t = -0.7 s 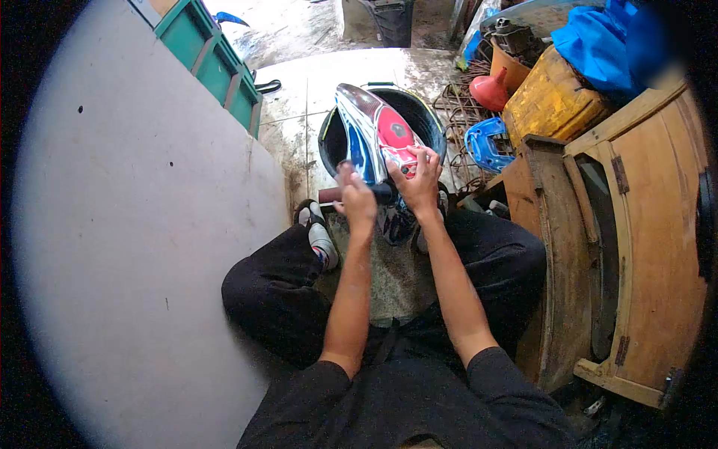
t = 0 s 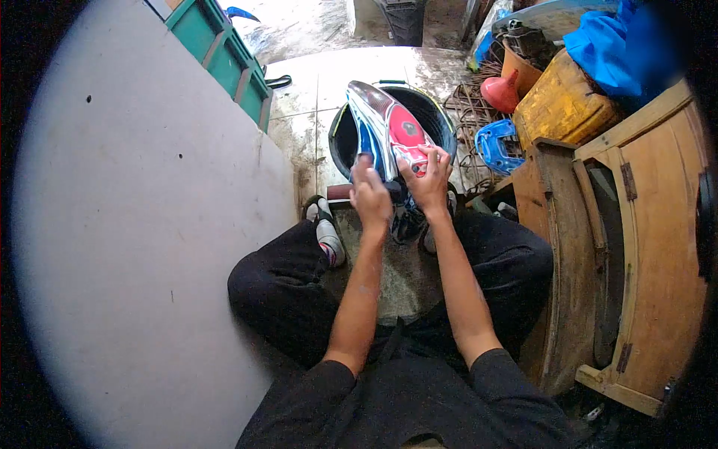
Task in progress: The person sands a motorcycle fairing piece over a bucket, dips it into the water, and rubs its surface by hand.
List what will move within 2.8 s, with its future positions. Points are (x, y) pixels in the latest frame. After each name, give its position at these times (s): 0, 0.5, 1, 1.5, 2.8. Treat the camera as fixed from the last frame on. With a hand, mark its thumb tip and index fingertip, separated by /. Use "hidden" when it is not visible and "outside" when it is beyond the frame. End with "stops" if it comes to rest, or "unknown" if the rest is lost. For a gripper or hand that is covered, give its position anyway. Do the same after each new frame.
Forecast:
small piece of sandpaper: (363, 161) (353, 164) (371, 168) (376, 164) (355, 174)
left hand: (369, 169)/(364, 159) (363, 171)/(356, 160) (376, 177)/(368, 162) (382, 176)/(376, 159) (361, 181)/(354, 168)

